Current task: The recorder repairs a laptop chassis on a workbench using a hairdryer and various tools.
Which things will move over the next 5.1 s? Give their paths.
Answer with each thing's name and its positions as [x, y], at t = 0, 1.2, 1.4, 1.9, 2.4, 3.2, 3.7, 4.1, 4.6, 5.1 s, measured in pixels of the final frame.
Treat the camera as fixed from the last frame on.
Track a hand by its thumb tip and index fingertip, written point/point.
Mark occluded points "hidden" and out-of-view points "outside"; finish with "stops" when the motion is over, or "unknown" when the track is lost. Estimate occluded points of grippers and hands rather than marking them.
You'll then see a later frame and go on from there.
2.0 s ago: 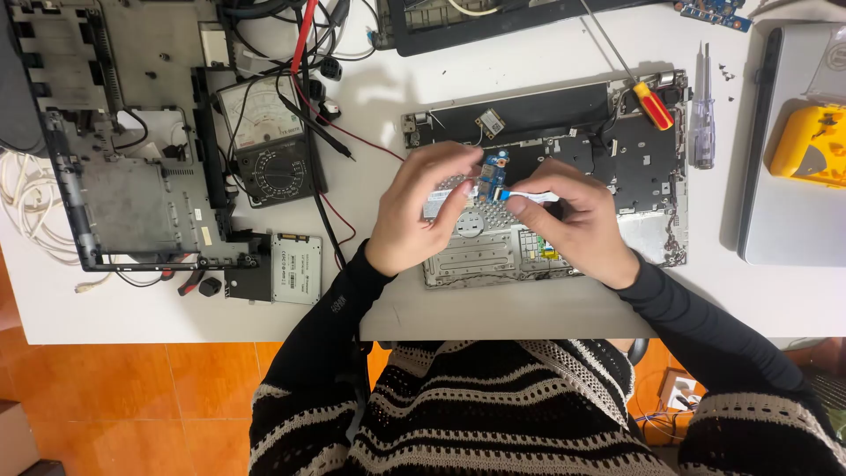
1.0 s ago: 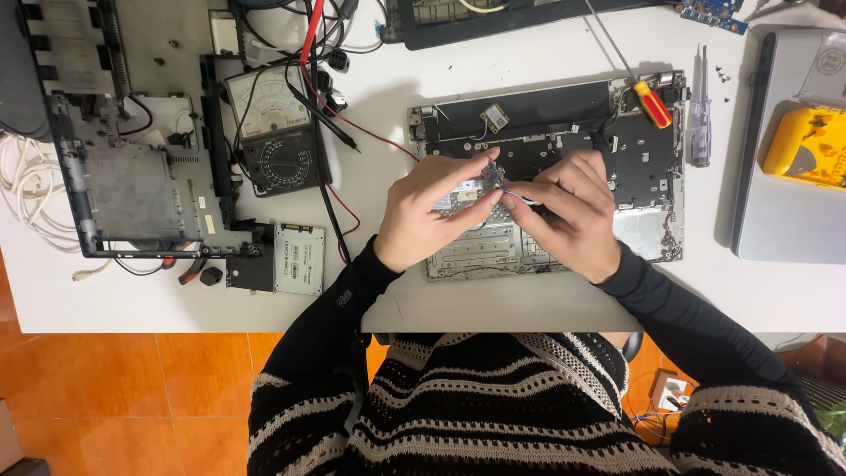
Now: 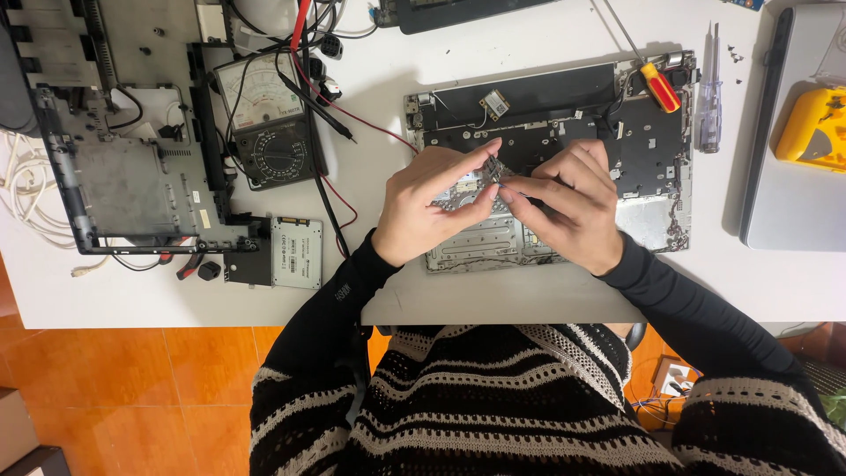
small blue circuit board: [493, 171] [492, 161] [487, 156] [495, 155] [517, 194] hidden hidden hidden hidden hidden
white ribbon cable with blue tips: [521, 194] [532, 180] [535, 176] [560, 131] [662, 89] [620, 114] [603, 123] stops
left hand: [492, 189]/[495, 143] [480, 183]/[483, 146] [477, 180]/[479, 144] [480, 170]/[483, 122] [493, 203]/[503, 180] [572, 146]/[576, 125] [553, 152]/[552, 142] [540, 158]/[551, 153] [533, 145]/[551, 126] [548, 151]/[559, 121]
right hand: [502, 197]/[509, 182] [508, 190]/[516, 171] [515, 184]/[521, 172] [565, 147]/[558, 144] [671, 96]/[658, 88] [637, 120]/[629, 107] [645, 115]/[632, 119] [631, 128]/[629, 111] [621, 144]/[626, 105] [605, 159]/[609, 119]

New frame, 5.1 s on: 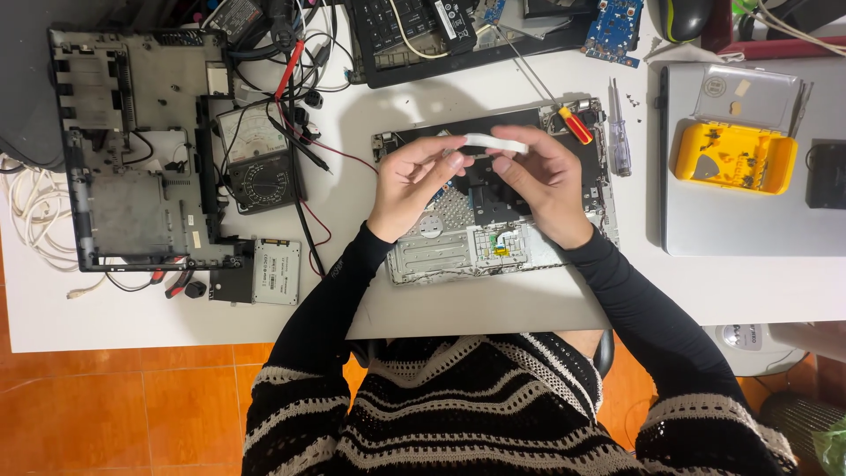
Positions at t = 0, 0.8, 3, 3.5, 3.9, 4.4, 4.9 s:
white ribbon cable with blue tips: [489, 141] [476, 135] [54, 139] [82, 101] [108, 66] [115, 77] [156, 71]
black hairdryer: [280, 16] hidden hidden hidden hidden hidden outside
left hand: [454, 162]/[464, 141] [454, 149]/[455, 139] [73, 152]/[70, 135] [83, 133]/[80, 118] [114, 85]/[123, 75] [117, 86]/[128, 79] [178, 88]/[189, 94]
right hand: [496, 165]/[494, 135] [490, 141]/[510, 88] unknown

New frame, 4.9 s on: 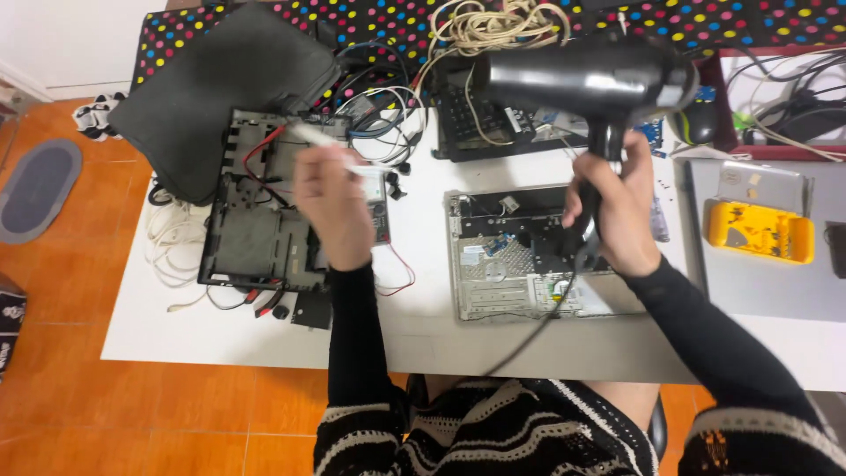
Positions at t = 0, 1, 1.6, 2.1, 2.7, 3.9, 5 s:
white ribbon cable with blue tips: [324, 140] [493, 159] [492, 161] [481, 152] [483, 157] [493, 158] [516, 160]
black hairdryer: [595, 79] [649, 179] [639, 191] [639, 189] [642, 189] [644, 182] [655, 187]
left hand: [334, 152]/[338, 157] [496, 170]/[483, 157] [490, 165]/[487, 157] [488, 162]/[470, 144] [486, 164]/[484, 152] [488, 163]/[486, 153] [507, 164]/[510, 147]
right hand: [583, 161]/[607, 141] [630, 243]/[670, 209] [620, 242]/[635, 223] [619, 238]/[629, 227] [621, 240]/[630, 227] [621, 236]/[628, 220] [630, 236]/[637, 219]

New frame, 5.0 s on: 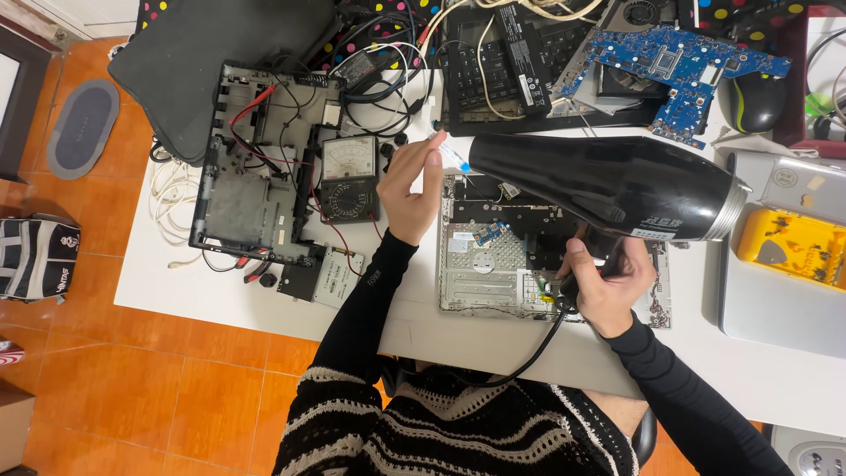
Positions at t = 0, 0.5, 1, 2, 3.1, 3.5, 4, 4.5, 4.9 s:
white ribbon cable with blue tips: [447, 148] [440, 136] [447, 138] [439, 139] stops
left hand: [436, 153]/[440, 134] [443, 153]/[424, 125] [441, 155]/[440, 142] [439, 156]/[433, 146] [427, 154]/[421, 157] [427, 155]/[422, 157] [427, 155]/[428, 149] stops

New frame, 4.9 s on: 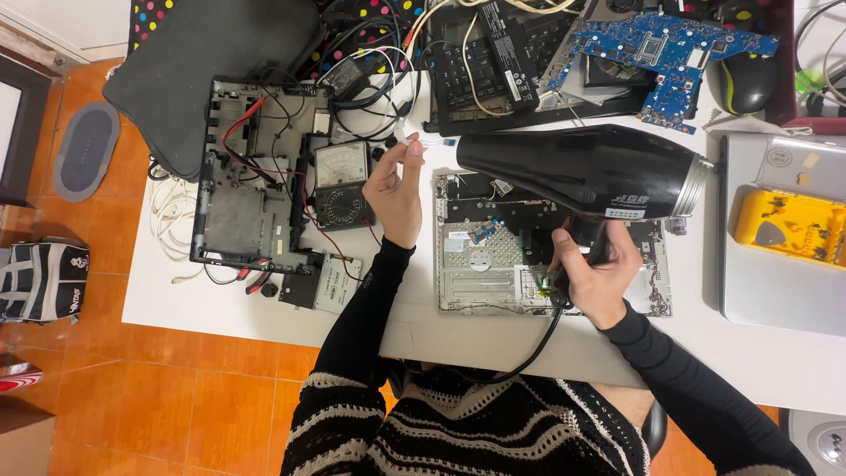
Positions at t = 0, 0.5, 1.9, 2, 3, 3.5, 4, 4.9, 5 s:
black hairdryer: [592, 172] [586, 171] [596, 188] [596, 189] [596, 184] [595, 184] [597, 183] [589, 171] [590, 169]
left hand: [416, 152]/[420, 146] [416, 154]/[414, 142] [430, 157]/[416, 131] [433, 161]/[415, 129] [421, 149]/[418, 140] [417, 148]/[409, 135] [423, 150]/[417, 143] [412, 144]/[404, 139] [414, 145]/[409, 141]

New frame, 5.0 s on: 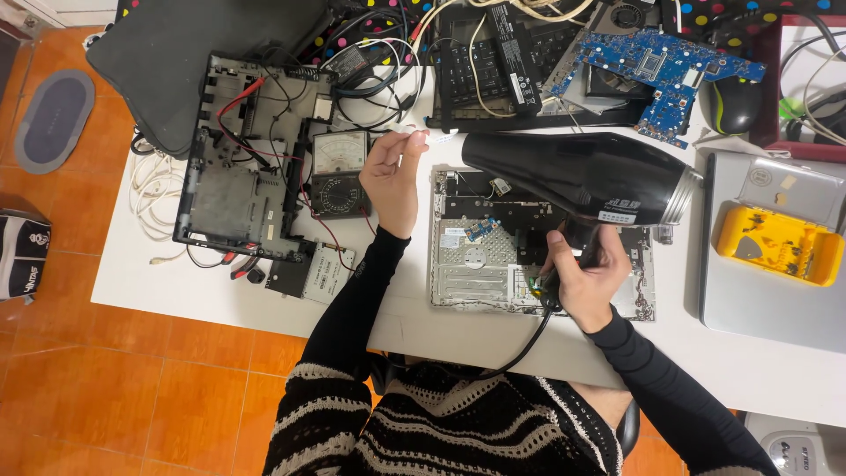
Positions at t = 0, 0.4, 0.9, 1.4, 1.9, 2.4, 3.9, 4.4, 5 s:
white ribbon cable with blue tips: [431, 136] [430, 135] [422, 125] [423, 129] [435, 132] [447, 136] [431, 130] [433, 131] [410, 106]
black hairdryer: [591, 177] [597, 186] [604, 189] [599, 188] [603, 186] [601, 187] [609, 184] [593, 184] [618, 142]
left hand: [419, 141]/[414, 137] [429, 146]/[425, 135] [436, 148]/[429, 126] [433, 144]/[424, 131] [436, 147]/[430, 135] [443, 152]/[440, 139] [439, 151]/[422, 122] [434, 149]/[433, 138] [418, 136]/[407, 126]
right hand: [555, 234]/[565, 219] [559, 242]/[570, 225] [562, 242]/[575, 225] [561, 241]/[572, 228] [562, 241]/[575, 221] [562, 241]/[573, 227] [569, 239]/[581, 226] [559, 238]/[571, 221] [569, 212]/[579, 201]

